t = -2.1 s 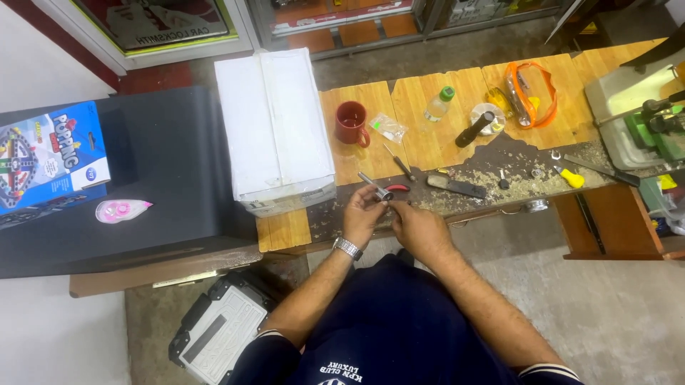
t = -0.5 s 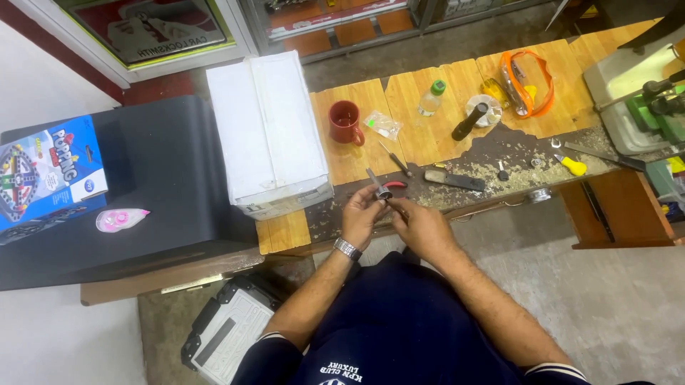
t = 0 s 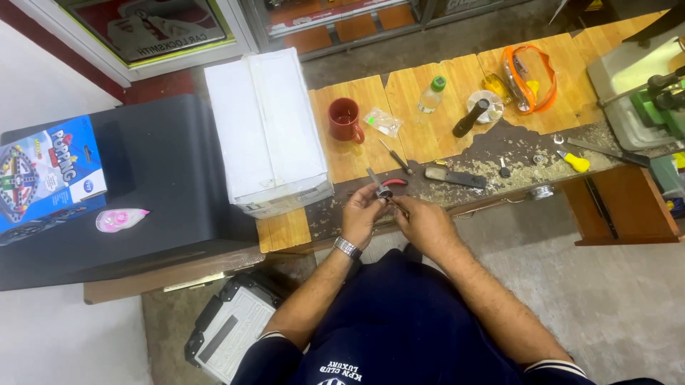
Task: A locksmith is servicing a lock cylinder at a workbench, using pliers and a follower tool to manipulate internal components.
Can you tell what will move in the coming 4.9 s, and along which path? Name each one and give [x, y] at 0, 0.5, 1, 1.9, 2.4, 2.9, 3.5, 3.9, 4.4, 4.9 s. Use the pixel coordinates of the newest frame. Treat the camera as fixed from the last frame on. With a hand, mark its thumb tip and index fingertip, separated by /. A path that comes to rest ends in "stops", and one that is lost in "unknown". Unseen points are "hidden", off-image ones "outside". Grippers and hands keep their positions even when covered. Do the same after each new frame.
silver lock cylinder with follower rod: [379, 186] [379, 187] [378, 187] [378, 186] [375, 187] [364, 195] [379, 187] [384, 192] [379, 197] [368, 203]
thin brown-handled pick tool: [401, 210] [403, 208] [403, 207] [400, 210] [410, 207] [419, 194] [414, 190] [416, 194] [408, 205] [398, 213]
left hand: [386, 202]/[378, 185] [386, 203]/[378, 186] [385, 202]/[378, 185] [382, 202]/[376, 184] [379, 203]/[372, 185] [367, 213]/[361, 195] [385, 206]/[377, 188] [389, 212]/[380, 194] [383, 218]/[376, 200] [371, 225]/[367, 206]
right hand: [400, 211]/[395, 200] [402, 209]/[398, 203] [402, 209]/[399, 202] [399, 212]/[395, 203] [408, 214]/[406, 204] [419, 197]/[415, 192] [402, 198]/[397, 192] [400, 204]/[396, 198] [395, 215]/[392, 207] [383, 223]/[383, 214]

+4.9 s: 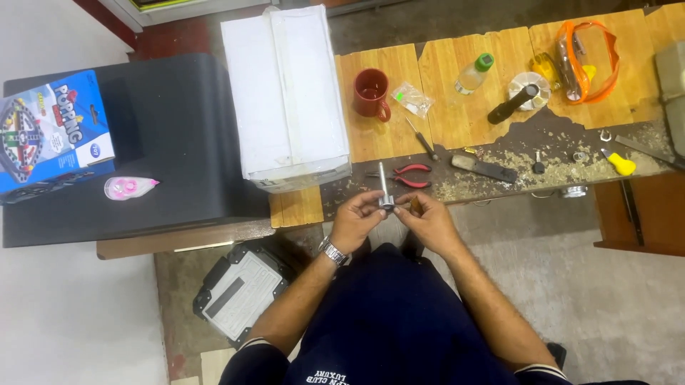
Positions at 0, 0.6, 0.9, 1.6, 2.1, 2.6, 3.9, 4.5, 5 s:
silver lock cylinder with follower rod: [384, 190] [371, 194] [383, 189] [401, 187] [397, 188] [397, 186] [384, 181] [393, 182] [396, 183]
thin brown-handled pick tool: [414, 204] [416, 196] [411, 197] [429, 197] [422, 202] [424, 204] [442, 213] stops
left hand: [385, 214]/[382, 193] [372, 216]/[368, 196] [386, 213]/[381, 191] [404, 210]/[401, 188] [397, 210]/[394, 189] [397, 214]/[394, 190] [391, 206]/[384, 184] [397, 209]/[391, 186] [398, 211]/[393, 189]
right hand: [398, 213]/[398, 203] [402, 199]/[401, 192] [397, 212]/[393, 193] [411, 207]/[410, 191] [405, 212]/[405, 193] [404, 214]/[404, 196] [432, 212]/[424, 202] stops

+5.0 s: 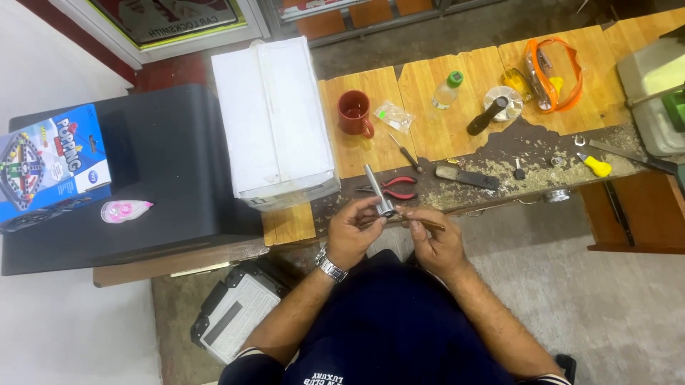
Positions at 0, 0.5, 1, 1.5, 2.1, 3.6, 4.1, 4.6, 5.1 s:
silver lock cylinder with follower rod: [380, 194] [379, 194] [379, 195] [378, 195] [381, 198] [384, 206] stops
thin brown-handled pick tool: [422, 221] [420, 222] [421, 221] [416, 222] [411, 223] [413, 228] [415, 229] [411, 233] [410, 237]
left hand: [384, 221]/[378, 199] [384, 221]/[378, 200] [383, 220]/[377, 199] [383, 221]/[377, 200] [385, 225]/[380, 203] [389, 230]/[385, 207] [388, 232]/[383, 211] stops
right hand: [411, 217]/[406, 213] [409, 217]/[404, 214] [410, 215]/[404, 211] [403, 217]/[397, 212] [398, 222]/[394, 216] [401, 226]/[398, 218] [401, 227]/[400, 218] [399, 231]/[395, 224] [398, 233]/[393, 229]

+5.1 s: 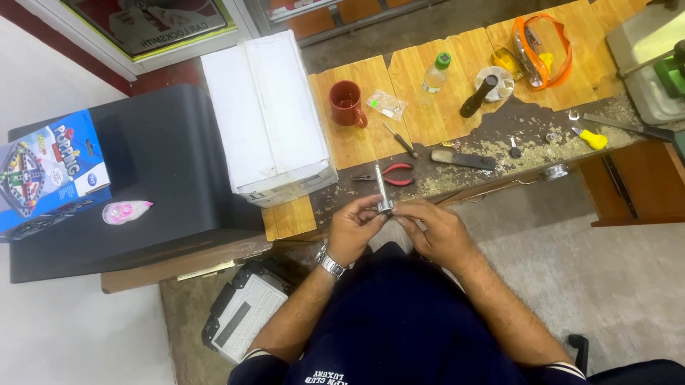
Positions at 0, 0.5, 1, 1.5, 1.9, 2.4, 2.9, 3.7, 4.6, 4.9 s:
silver lock cylinder with follower rod: [382, 194] [383, 193] [380, 189] [381, 187] [381, 187] [377, 184] [372, 182] [373, 179] [330, 159] [346, 172]
thin brown-handled pick tool: [408, 217] [422, 215] [422, 212] [423, 212] [424, 210] [418, 207] [410, 205] [423, 196] [449, 176] [440, 177]
left hand: [387, 219]/[381, 198] [386, 216]/[380, 194] [388, 215]/[380, 194] [387, 213]/[379, 191] [386, 212]/[378, 190] [383, 209]/[376, 188] [378, 209]/[371, 188] [377, 204]/[370, 183] [345, 183]/[326, 165] [364, 191]/[342, 178]
right hand: [396, 214]/[390, 210] [406, 212]/[407, 207] [411, 207]/[411, 204] [408, 206]/[408, 204] [409, 205]/[408, 202] [402, 202]/[400, 200] [395, 199]/[393, 197] [422, 190]/[417, 186] [459, 169]/[443, 178] [447, 167]/[435, 180]

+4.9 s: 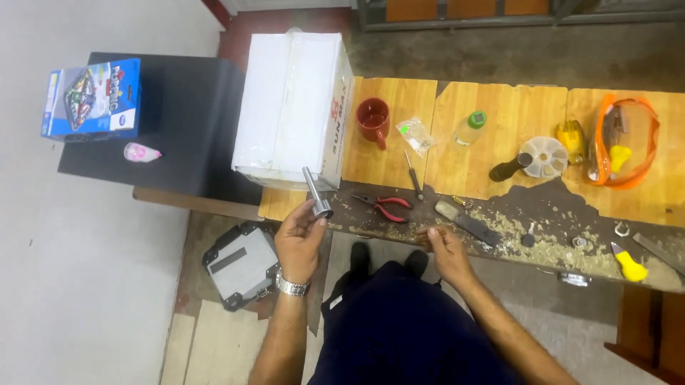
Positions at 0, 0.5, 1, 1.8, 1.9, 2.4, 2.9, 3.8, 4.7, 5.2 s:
silver lock cylinder with follower rod: [317, 196] [325, 188] [336, 154] [352, 136] [351, 138] [345, 163] [349, 176] [351, 191] [344, 160] [359, 87]
thin brown-handled pick tool: [422, 231] [422, 235] [425, 224] [373, 178] [371, 180] [363, 198] [364, 209] [365, 224] [386, 268] [362, 177]
left hand: [325, 220]/[311, 199] [334, 213]/[319, 191] [337, 181]/[327, 156] [342, 167]/[345, 138] [342, 169]/[345, 138] [338, 141]/[351, 125] [356, 170]/[359, 144] [356, 185]/[358, 158] [359, 155]/[355, 168] [376, 97]/[369, 104]
right hand: [431, 226]/[418, 231] [427, 242]/[419, 232] [422, 227]/[421, 220] [353, 169]/[358, 159] [350, 168]/[355, 161] [344, 185]/[350, 182] [348, 198]/[353, 196] [351, 215]/[352, 212] [386, 272]/[383, 267] [365, 180]/[365, 172]

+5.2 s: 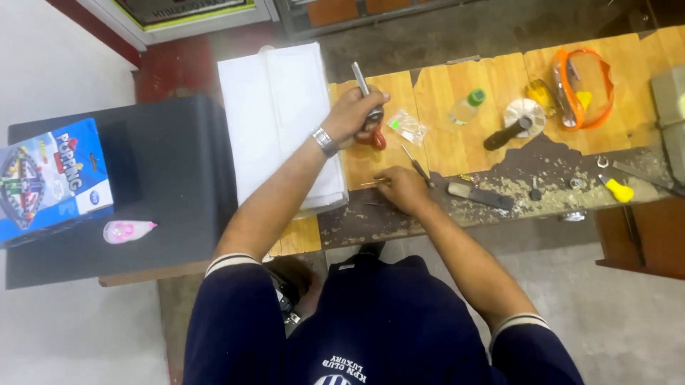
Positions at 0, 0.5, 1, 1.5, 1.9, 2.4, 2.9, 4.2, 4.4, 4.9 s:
silver lock cylinder with follower rod: [367, 93] [371, 118] [348, 117] [350, 113] [400, 225] [474, 283] [508, 296] [543, 211] [552, 209] [555, 210]
thin brown-handled pick tool: [375, 183] [372, 180] [369, 178] [366, 175] [361, 183] hidden hidden [568, 177] [574, 168] [594, 150]
left hand: [388, 98]/[380, 108] [384, 102]/[381, 111] [361, 97]/[353, 107] [371, 106]/[371, 116] [409, 212]/[413, 218] [486, 270]/[489, 276] [516, 280]/[523, 292] [569, 202]/[572, 203] [576, 199]/[575, 216] [581, 201]/[583, 209]
right hand: [380, 185]/[376, 177] [366, 191]/[369, 181] [344, 185]/[351, 184] [367, 181]/[360, 176] [361, 187]/[356, 184] [354, 185]/[357, 177] [378, 176]/[386, 174] [566, 193]/[557, 190] [571, 186]/[558, 182] [580, 161]/[585, 159]

